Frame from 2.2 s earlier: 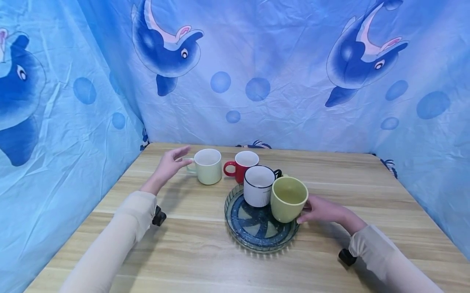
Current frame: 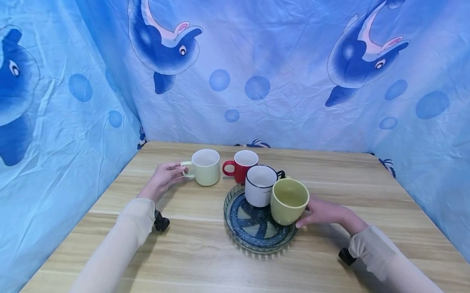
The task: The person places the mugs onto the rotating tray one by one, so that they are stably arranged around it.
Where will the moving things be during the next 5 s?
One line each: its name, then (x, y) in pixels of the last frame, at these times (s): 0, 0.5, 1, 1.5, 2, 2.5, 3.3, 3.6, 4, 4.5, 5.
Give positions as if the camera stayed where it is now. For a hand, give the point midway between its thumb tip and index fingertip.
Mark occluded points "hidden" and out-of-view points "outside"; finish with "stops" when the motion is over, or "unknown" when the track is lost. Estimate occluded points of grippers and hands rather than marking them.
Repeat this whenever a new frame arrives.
pale green ribbed mug: (206, 167) (205, 167) (206, 167) (206, 168) (206, 168) (207, 168) (211, 170) (217, 172) (220, 175) (226, 181) (232, 186)
left hand: (179, 167) (178, 168) (178, 167) (179, 167) (179, 167) (179, 167) (182, 166) (187, 168) (190, 170) (197, 174) (203, 176)

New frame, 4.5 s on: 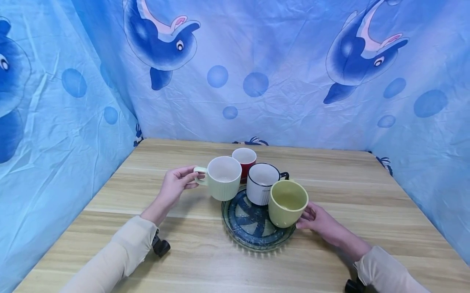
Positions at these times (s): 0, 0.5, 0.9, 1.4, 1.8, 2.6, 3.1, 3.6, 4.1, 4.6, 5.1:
pale green ribbed mug: (224, 178) (230, 183) (232, 185) (234, 185) (235, 187) (238, 192) (239, 195) (240, 198) stops
left hand: (194, 171) (201, 174) (203, 174) (205, 175) (206, 175) (210, 177) (213, 178) (215, 182) (217, 180) (216, 181) (213, 191)

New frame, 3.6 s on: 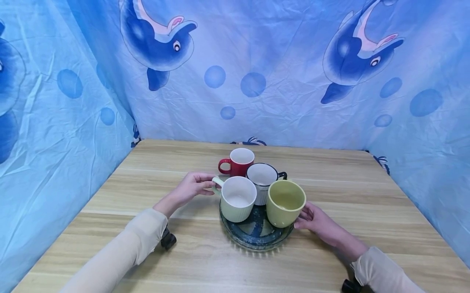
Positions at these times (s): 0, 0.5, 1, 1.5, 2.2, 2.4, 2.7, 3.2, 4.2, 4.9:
left hand: (213, 182) (215, 181) (214, 182) (211, 191) (217, 185) (219, 185) (219, 183) (222, 183) (227, 178) (216, 171)

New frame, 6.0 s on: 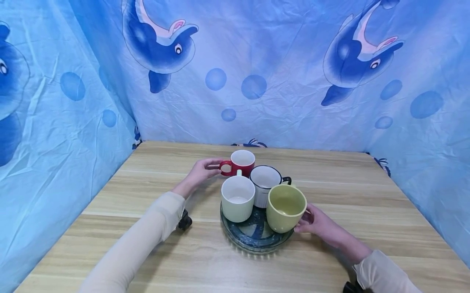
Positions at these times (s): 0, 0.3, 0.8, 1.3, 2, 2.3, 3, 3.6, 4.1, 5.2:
pale green ribbed mug: (238, 199) (238, 197) (239, 194) (240, 192) (245, 188) (245, 188) (249, 186) stops
red mug: (242, 164) (243, 164) (242, 163) (242, 162) (243, 162) (243, 162) (243, 163) (221, 154) (213, 157) (218, 180)
white mug with black rim: (264, 186) (266, 185) (269, 185) (272, 186) (278, 188) (278, 188) (280, 192) stops
large yellow-green mug: (286, 208) (285, 209) (283, 213) (282, 214) (277, 219) (277, 219) (271, 221) stops
left hand: (217, 167) (217, 165) (220, 165) (220, 167) (221, 167) (221, 167) (220, 163) (197, 153) (186, 155) (189, 174)

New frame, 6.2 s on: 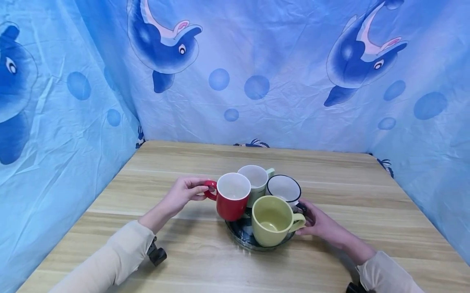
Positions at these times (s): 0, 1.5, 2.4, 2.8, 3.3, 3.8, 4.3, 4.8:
red mug: (233, 196) (238, 204) (239, 204) (239, 203) (239, 201) (240, 202) stops
left hand: (206, 186) (211, 195) (214, 191) (215, 189) (211, 190) (212, 193) (211, 202) (210, 212)

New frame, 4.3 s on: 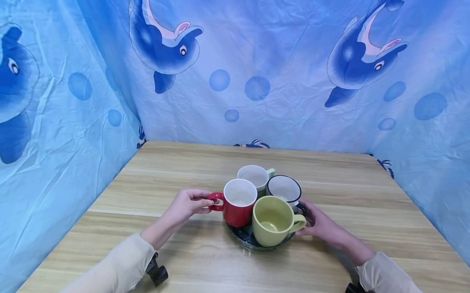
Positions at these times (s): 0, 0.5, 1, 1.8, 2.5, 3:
left hand: (210, 201) (209, 211) (213, 217) (222, 225) (237, 235) (242, 235)

